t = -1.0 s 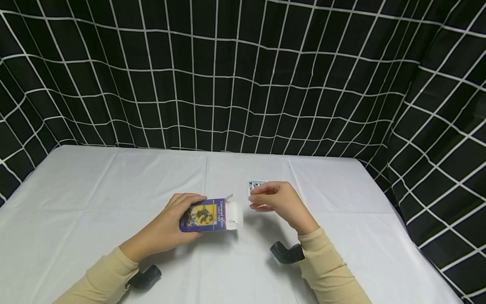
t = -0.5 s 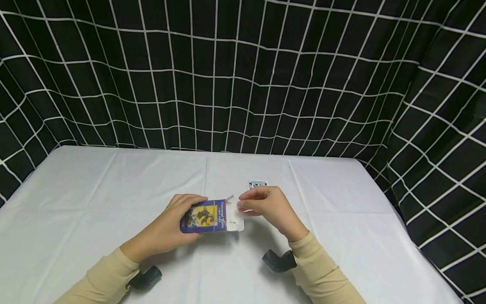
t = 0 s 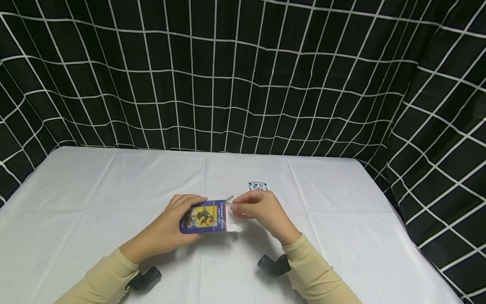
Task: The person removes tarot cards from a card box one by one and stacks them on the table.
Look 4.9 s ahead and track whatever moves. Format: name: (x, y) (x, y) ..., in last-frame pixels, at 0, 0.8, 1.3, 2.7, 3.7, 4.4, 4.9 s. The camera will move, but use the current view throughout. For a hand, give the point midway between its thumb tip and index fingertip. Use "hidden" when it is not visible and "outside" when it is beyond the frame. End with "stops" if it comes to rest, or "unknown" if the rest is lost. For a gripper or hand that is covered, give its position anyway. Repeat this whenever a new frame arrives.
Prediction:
tarot card with red-robed figure: hidden hidden (230, 215) (239, 213) (255, 204) (260, 185) (259, 185)
right hand: (244, 202) (240, 205) (243, 204) (260, 196) (280, 187) stops

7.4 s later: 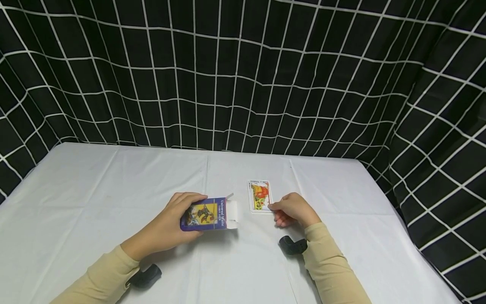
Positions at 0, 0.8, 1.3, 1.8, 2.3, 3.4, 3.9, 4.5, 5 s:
right hand: (280, 204) (284, 198) (270, 188) (267, 191) (268, 190) (265, 198) (250, 200) (242, 203) (243, 205)

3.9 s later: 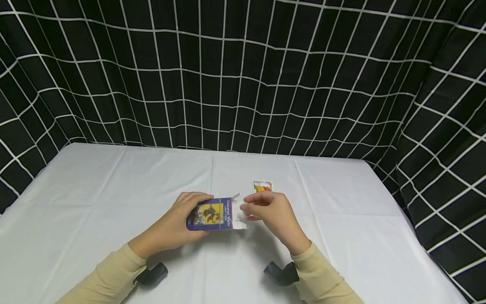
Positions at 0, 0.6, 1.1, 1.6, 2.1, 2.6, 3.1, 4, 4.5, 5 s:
tarot card with blue, white and red art: hidden hidden (237, 214) (240, 214) (245, 214) (251, 212) (260, 210) (266, 201) (266, 195) (269, 189)
right hand: (254, 200) (247, 203) (248, 205) (254, 199) (263, 197) (272, 194) (283, 191) (292, 188) stops

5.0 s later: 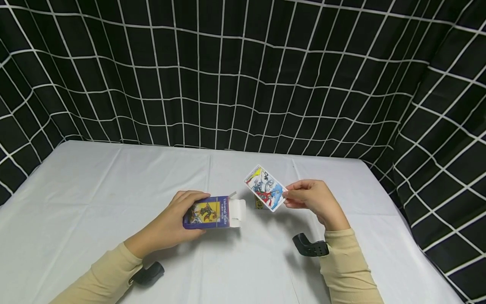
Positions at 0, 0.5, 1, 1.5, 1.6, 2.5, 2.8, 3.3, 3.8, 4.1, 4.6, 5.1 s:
tarot card with blue, white and red art: (267, 188) (266, 186) (265, 190) (263, 191) (263, 191) (262, 195) stops
right hand: (290, 189) (286, 195) (282, 197) (281, 198) (281, 198) (281, 206) (281, 207) (281, 190) (270, 181) (267, 183) (269, 183) (267, 178)

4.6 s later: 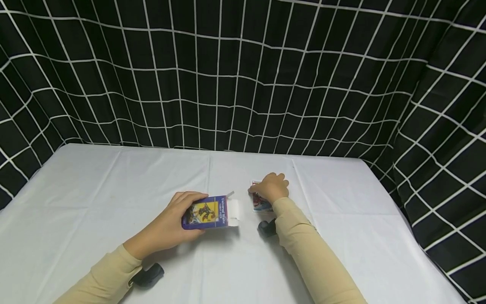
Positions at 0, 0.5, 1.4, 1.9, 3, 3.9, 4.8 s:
tarot card with blue, white and red art: (262, 199) (263, 198) (261, 196) (262, 197) (263, 198) (261, 187) (261, 187)
right hand: (269, 183) (267, 178) (263, 193) (271, 178) (271, 173) (259, 190) (245, 200)

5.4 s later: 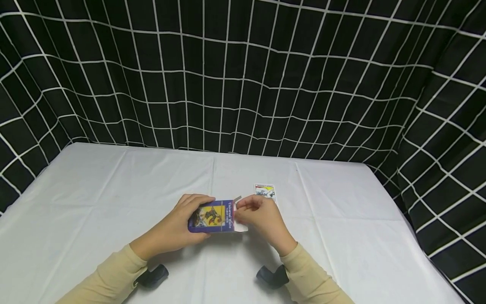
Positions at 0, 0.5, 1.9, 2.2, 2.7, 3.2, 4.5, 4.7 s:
tarot card with yellow pentacles: hidden (239, 215) (254, 210) (259, 208) (260, 209) (263, 200) (268, 183) (268, 188)
right hand: (247, 207) (253, 202) (279, 192) (284, 190) (287, 194) stops

